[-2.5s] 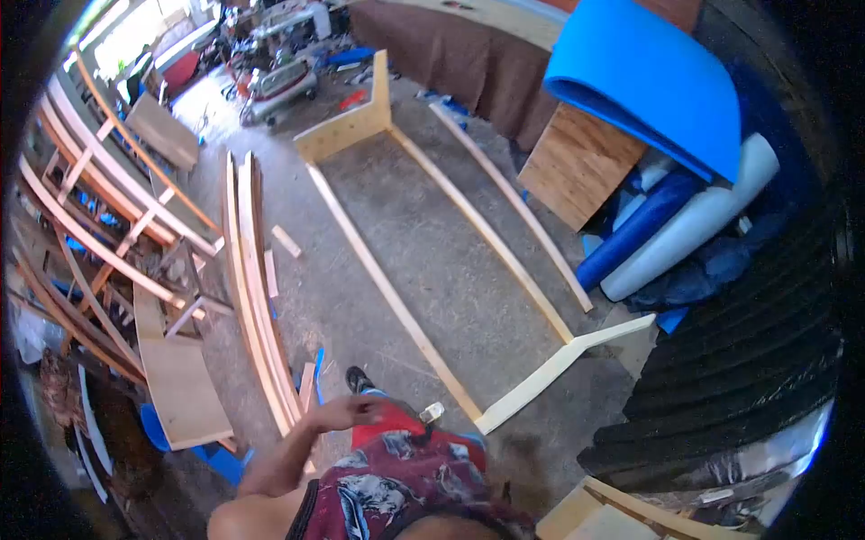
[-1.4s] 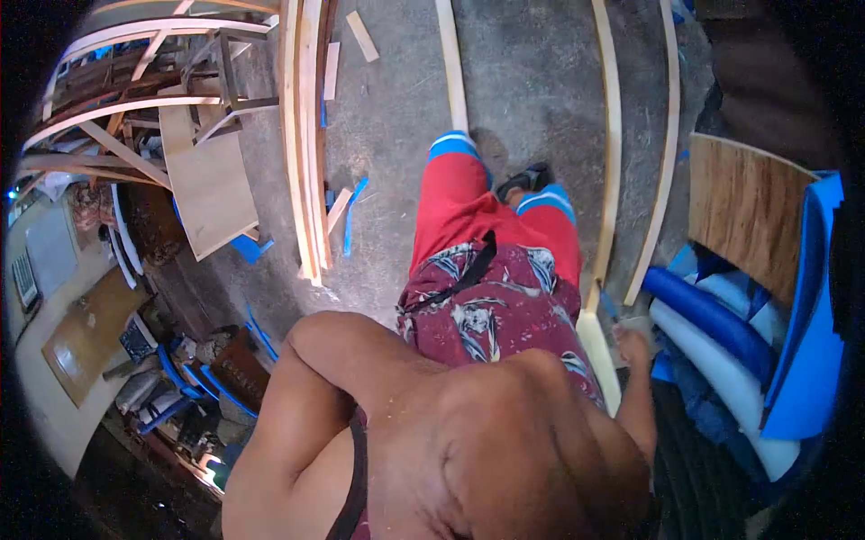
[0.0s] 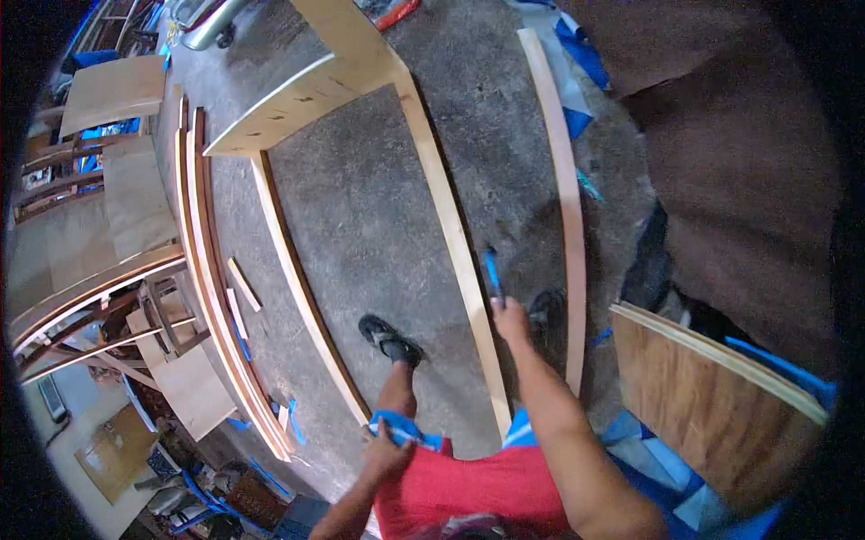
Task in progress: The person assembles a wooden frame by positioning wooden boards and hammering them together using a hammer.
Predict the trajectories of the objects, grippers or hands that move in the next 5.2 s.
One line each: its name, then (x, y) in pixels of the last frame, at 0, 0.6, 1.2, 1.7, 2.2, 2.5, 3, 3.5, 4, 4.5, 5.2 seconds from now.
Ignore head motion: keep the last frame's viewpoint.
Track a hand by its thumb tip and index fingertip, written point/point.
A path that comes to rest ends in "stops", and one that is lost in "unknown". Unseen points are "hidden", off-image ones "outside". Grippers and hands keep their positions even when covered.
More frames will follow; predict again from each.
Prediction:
blue and black claw hammer: (493, 277) (409, 253) (409, 253) (409, 253) (409, 253) (409, 253) (409, 253) (409, 253) (409, 253) (409, 253) hidden
long wooden board: (569, 202) (563, 189) (574, 218) hidden hidden (115, 471) (175, 428) (212, 383) (224, 314) (249, 302) (219, 269)
left hand: (407, 437)/(374, 418) (398, 412)/(376, 402) (414, 433)/(397, 402) unknown
right hand: (494, 301)/(502, 306) (563, 271)/(586, 258) (556, 363)/(587, 346) unknown

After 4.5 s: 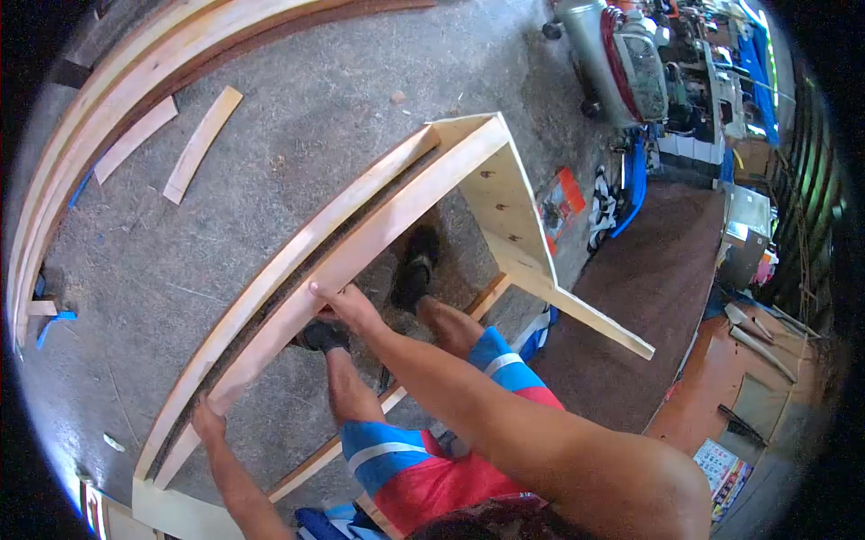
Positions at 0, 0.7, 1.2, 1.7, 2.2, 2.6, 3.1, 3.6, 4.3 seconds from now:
blue and black claw hammer: (384, 378) hidden hidden hidden (534, 370) (607, 291) (568, 232) (490, 139) (473, 147)
long wooden board: (291, 317) (319, 285) (310, 271) (318, 249) (333, 261) (338, 268) (312, 298) (296, 309) (280, 310)
left hand: (218, 416)/(203, 394) (309, 324)/(295, 286) (323, 317)/(302, 287) (336, 311)/(314, 296) (347, 290)/(318, 267) (350, 294)/(316, 262) (342, 269)/(317, 256) (336, 283)/(313, 261) (326, 286)/(301, 262)
right hand: (315, 284)/(316, 288) (348, 277)/(347, 284) (445, 331)/(447, 336) (398, 346)/(398, 348) (536, 365)/(536, 362) (605, 293)/(601, 297) (710, 170)/(703, 159) (467, 184)/(442, 145) (444, 170)/(426, 149)

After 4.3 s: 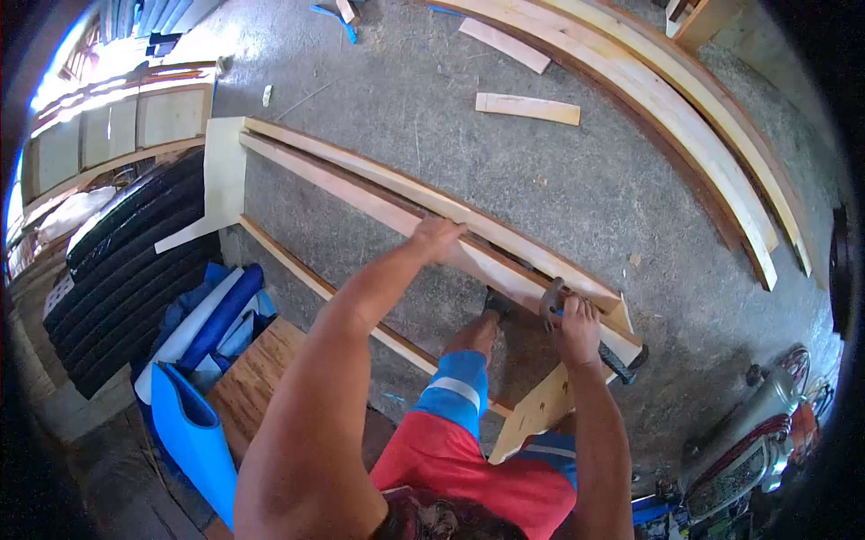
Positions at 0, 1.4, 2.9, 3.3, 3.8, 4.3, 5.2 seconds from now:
blue and black claw hammer: (584, 335) (549, 346) (534, 349) (531, 357) (541, 364) (547, 378) (539, 410)
long wooden board: (422, 227) (492, 246) (528, 275) (537, 298) (561, 316) (570, 323) (579, 319)
left hand: (450, 255)/(463, 231) (500, 273)/(527, 236) (548, 306)/(569, 289) (546, 324)/(569, 305) (554, 330)/(573, 305) (561, 336)/(578, 309) (564, 331)/(577, 309)
right hand: (564, 319)/(575, 299) (557, 356)/(567, 354) (565, 322)/(563, 324) (567, 334)/(565, 335) (585, 352)/(569, 353) (600, 357)/(583, 358) (579, 406)/(566, 406)

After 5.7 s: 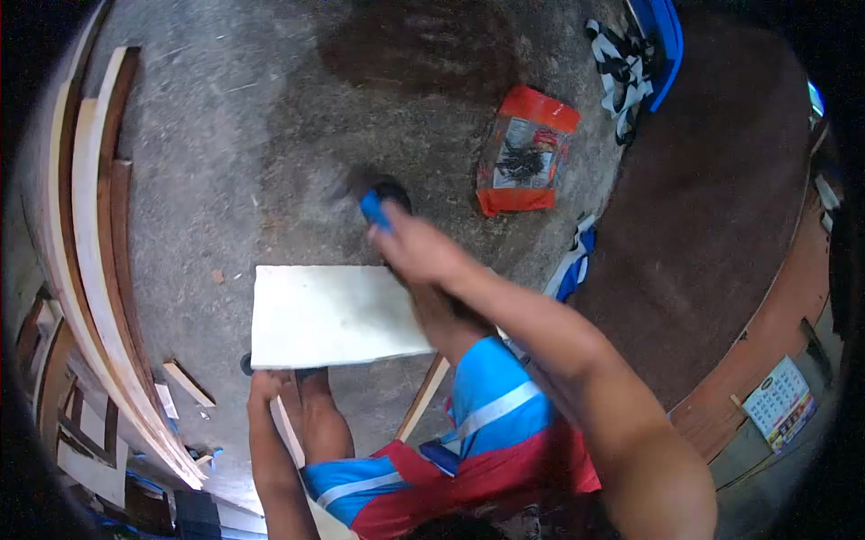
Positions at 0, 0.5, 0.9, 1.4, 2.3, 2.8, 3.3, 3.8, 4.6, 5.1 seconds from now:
blue and black claw hammer: (383, 224) (427, 176) (427, 176) (410, 177) (350, 362) (337, 376) (315, 370) (309, 367) (315, 360) (319, 342)
left hand: (285, 373)/(279, 360) (244, 403)/(233, 394) (223, 372)/(216, 365) (277, 365)/(278, 360) (248, 363)/(247, 357) (250, 342)/(254, 337) (256, 345)/(260, 346) (257, 349)/(260, 349) stops
right hand: (377, 233)/(384, 222) (514, 151)/(517, 149) (500, 152)/(497, 147) (380, 198)/(388, 183) (322, 397)/(324, 386) (312, 415)/(319, 388) (303, 401)/(297, 398) (294, 390)/(288, 399) (292, 404)/(288, 408) (294, 396)/(288, 401)

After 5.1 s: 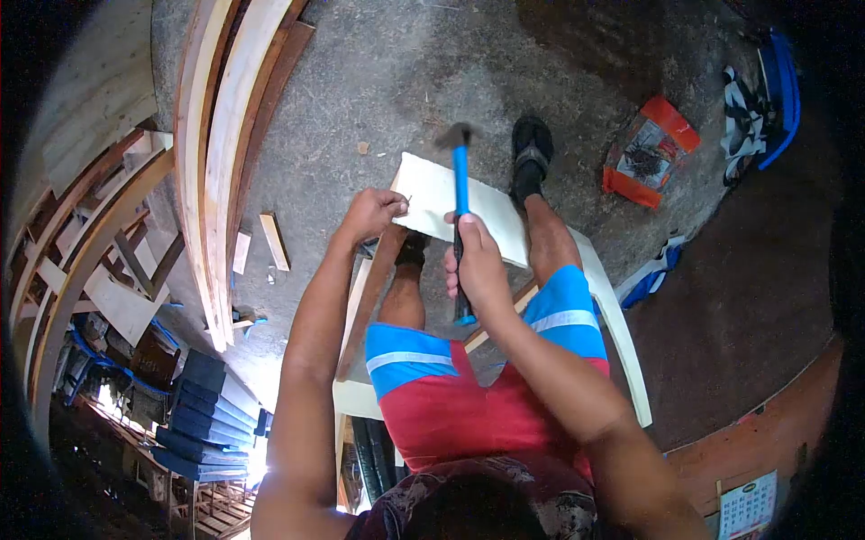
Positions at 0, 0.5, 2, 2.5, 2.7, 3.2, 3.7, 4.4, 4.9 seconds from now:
blue and black claw hammer: (461, 216) (458, 221) (470, 228) (463, 236) (458, 243) (453, 261) (454, 267) (464, 273) (471, 275)
long wooden board: (369, 294) (369, 294) (387, 249) (380, 261) (382, 257) (383, 254) (387, 262) (375, 283) (361, 283)
left hand: (402, 206)/(402, 206) (400, 207)/(400, 207) (405, 217)/(397, 202) (402, 246)/(388, 229) (403, 248)/(386, 230) (406, 246)/(390, 228) (411, 251)/(397, 231) (405, 252)/(401, 233) (382, 271)/(380, 239)
right hand: (458, 226)/(440, 236) (460, 225)/(439, 238) (474, 226)/(458, 238) (466, 235)/(455, 247) (459, 240)/(449, 253) (454, 269)/(445, 277) (454, 273)/(447, 280) (463, 280)/(455, 286) (467, 284)/(462, 287)

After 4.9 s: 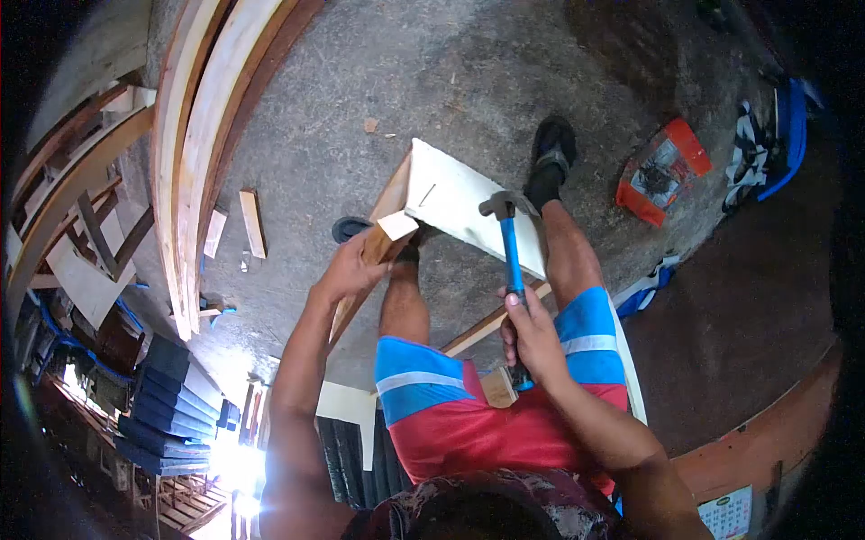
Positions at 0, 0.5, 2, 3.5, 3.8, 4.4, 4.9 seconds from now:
blue and black claw hammer: (514, 283) (467, 348) (477, 301) (520, 204) (516, 210) (516, 196) (560, 167)
long wooden board: (358, 281) (360, 309) (387, 279) (386, 279) (386, 281) stops
left hand: (391, 269)/(390, 231) (386, 313)/(396, 268) (420, 258)/(399, 227) (419, 256)/(392, 226) (419, 255)/(388, 223) (420, 255)/(393, 226) (423, 253)/(404, 227)
right hand: (511, 294)/(498, 297) (467, 354)/(458, 359) (481, 310)/(467, 312) (532, 186)/(514, 215) (526, 197)/(511, 229) (523, 192)/(504, 226) (567, 163)/(539, 187)

